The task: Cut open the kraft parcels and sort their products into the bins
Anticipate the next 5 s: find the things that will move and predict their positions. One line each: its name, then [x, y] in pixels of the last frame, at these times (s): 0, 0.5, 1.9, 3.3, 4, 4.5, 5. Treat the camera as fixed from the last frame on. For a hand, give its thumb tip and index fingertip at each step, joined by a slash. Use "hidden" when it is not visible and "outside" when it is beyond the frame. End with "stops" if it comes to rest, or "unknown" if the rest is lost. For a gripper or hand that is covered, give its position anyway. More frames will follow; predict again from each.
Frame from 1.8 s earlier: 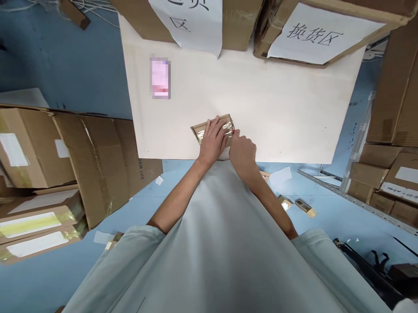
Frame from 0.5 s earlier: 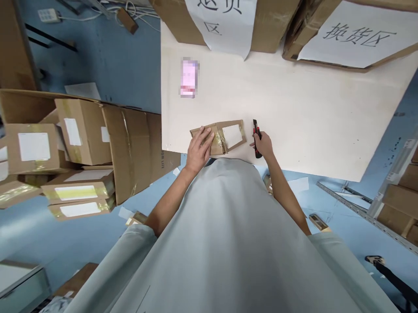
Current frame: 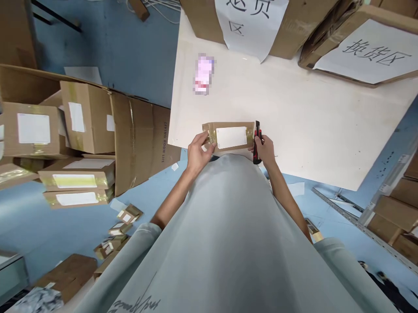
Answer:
small kraft parcel box: [229, 137] [250, 138] [255, 142] [240, 139] [252, 140] stops
red and black utility knife: [257, 143] [278, 141] [262, 144] [272, 147] [274, 135] [257, 146] [243, 146]
left hand: [217, 143]/[213, 133] [232, 138]/[230, 129] [233, 140]/[236, 133] [220, 132]/[218, 128] [236, 145]/[240, 135] [242, 126]/[242, 122] [244, 128]/[243, 125]
right hand: [256, 136]/[254, 139] [276, 144]/[275, 145] [275, 151]/[270, 150] [275, 141]/[268, 144] [272, 137]/[271, 140] [255, 151]/[258, 145] [240, 149]/[245, 143]

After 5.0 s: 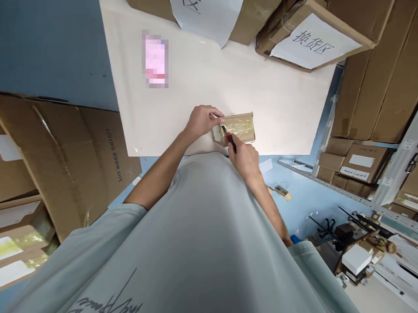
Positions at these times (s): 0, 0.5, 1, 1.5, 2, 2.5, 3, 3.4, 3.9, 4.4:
red and black utility knife: [230, 138] [221, 136] [225, 148] [244, 153] [270, 134] [271, 125] [271, 132] [277, 134] [270, 139] [272, 142]
left hand: [225, 121]/[222, 118] [223, 122]/[223, 120] [221, 121]/[224, 122] [219, 119]/[221, 119] [252, 131]/[251, 125] [252, 131]/[249, 125] [251, 132]/[248, 126] [250, 135]/[247, 128] stops
right hand: [229, 142]/[230, 136] [225, 142]/[227, 137] [230, 159]/[229, 147] [241, 158]/[239, 148] [261, 139]/[256, 133] [259, 134]/[254, 131] [259, 142]/[255, 135] [261, 144]/[257, 135] [258, 148]/[254, 141] [261, 150]/[257, 147]

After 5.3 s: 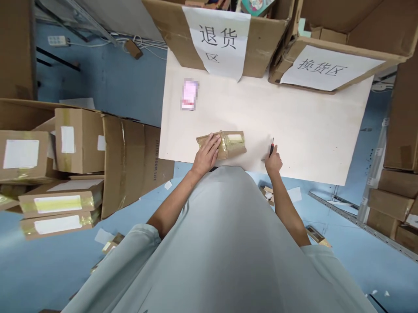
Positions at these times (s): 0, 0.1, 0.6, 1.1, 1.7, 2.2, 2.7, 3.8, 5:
small kraft parcel box: [223, 145] [219, 146] [209, 145] [210, 142] [213, 139] [212, 139] [211, 141] [213, 139] [209, 139]
left hand: [217, 152]/[222, 138] [209, 151]/[214, 138] [184, 144]/[189, 138] [197, 146]/[197, 139] [197, 143]/[196, 137] [200, 142]/[197, 141] [194, 142]/[195, 145] [194, 147]/[196, 148] [204, 154]/[208, 159]
right hand: [269, 154]/[276, 146] [267, 156]/[276, 147] [225, 148]/[231, 140] [222, 140]/[228, 137] [223, 127]/[229, 132] [202, 135]/[202, 131] [208, 126]/[205, 129] [232, 124]/[234, 131] [226, 125]/[227, 131]

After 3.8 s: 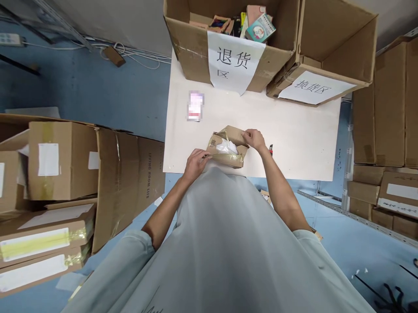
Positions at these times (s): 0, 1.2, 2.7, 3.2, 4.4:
small kraft parcel box: [227, 148] [222, 148] [235, 147] [236, 147] [233, 149]
white plastic wrapping: [227, 148] [222, 151] [237, 146] [237, 143] [233, 145]
left hand: [211, 156]/[212, 157] [219, 163]/[222, 167] [219, 159]/[219, 150] [229, 157]/[237, 156] [217, 162]/[208, 142]
right hand: [243, 133]/[245, 140] [238, 134]/[238, 139] [249, 138]/[249, 132] [242, 155]/[236, 152] [246, 166]/[251, 152]

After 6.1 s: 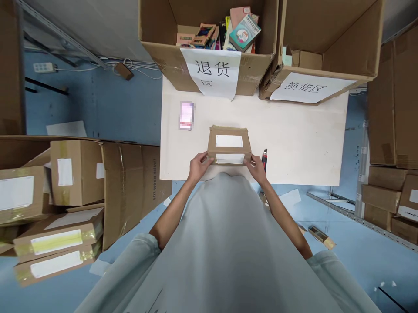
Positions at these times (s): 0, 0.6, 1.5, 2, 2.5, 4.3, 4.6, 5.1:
small kraft parcel box: [229, 146] [236, 151] [271, 122] [254, 102] [242, 103] [248, 112] stops
green and pink product box: hidden hidden [230, 148] [230, 148] [230, 148] [232, 147] [234, 144] [237, 133]
left hand: [214, 158]/[211, 151] [215, 144]/[214, 144] [219, 121]/[217, 122] [222, 132]/[218, 119] [220, 133]/[221, 126] unknown
right hand: [244, 158]/[244, 154] [251, 145]/[254, 156] [287, 122]/[279, 136] [258, 139]/[257, 140] [253, 139]/[250, 137] [243, 151]/[244, 147] [247, 149]/[248, 143] [249, 148]/[253, 129]

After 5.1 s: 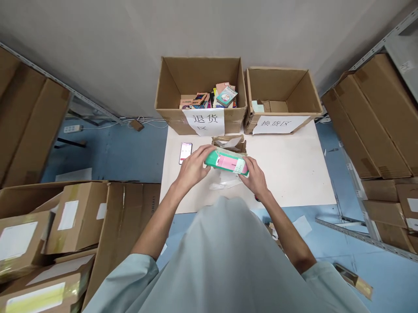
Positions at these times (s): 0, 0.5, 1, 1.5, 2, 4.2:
green and pink product box: [227, 162] [231, 167] [231, 163] [235, 159] [240, 155] [268, 104]
left hand: [209, 166]/[216, 147] [224, 159]/[227, 146] [229, 158]/[220, 142] [235, 154]/[221, 138] [236, 155]/[237, 147] [215, 150]/[211, 148]
right hand: [239, 173]/[240, 157] [242, 181]/[236, 180] [236, 190]/[246, 169] [237, 183]/[243, 168] [255, 171]/[240, 171] [246, 150]/[244, 148]

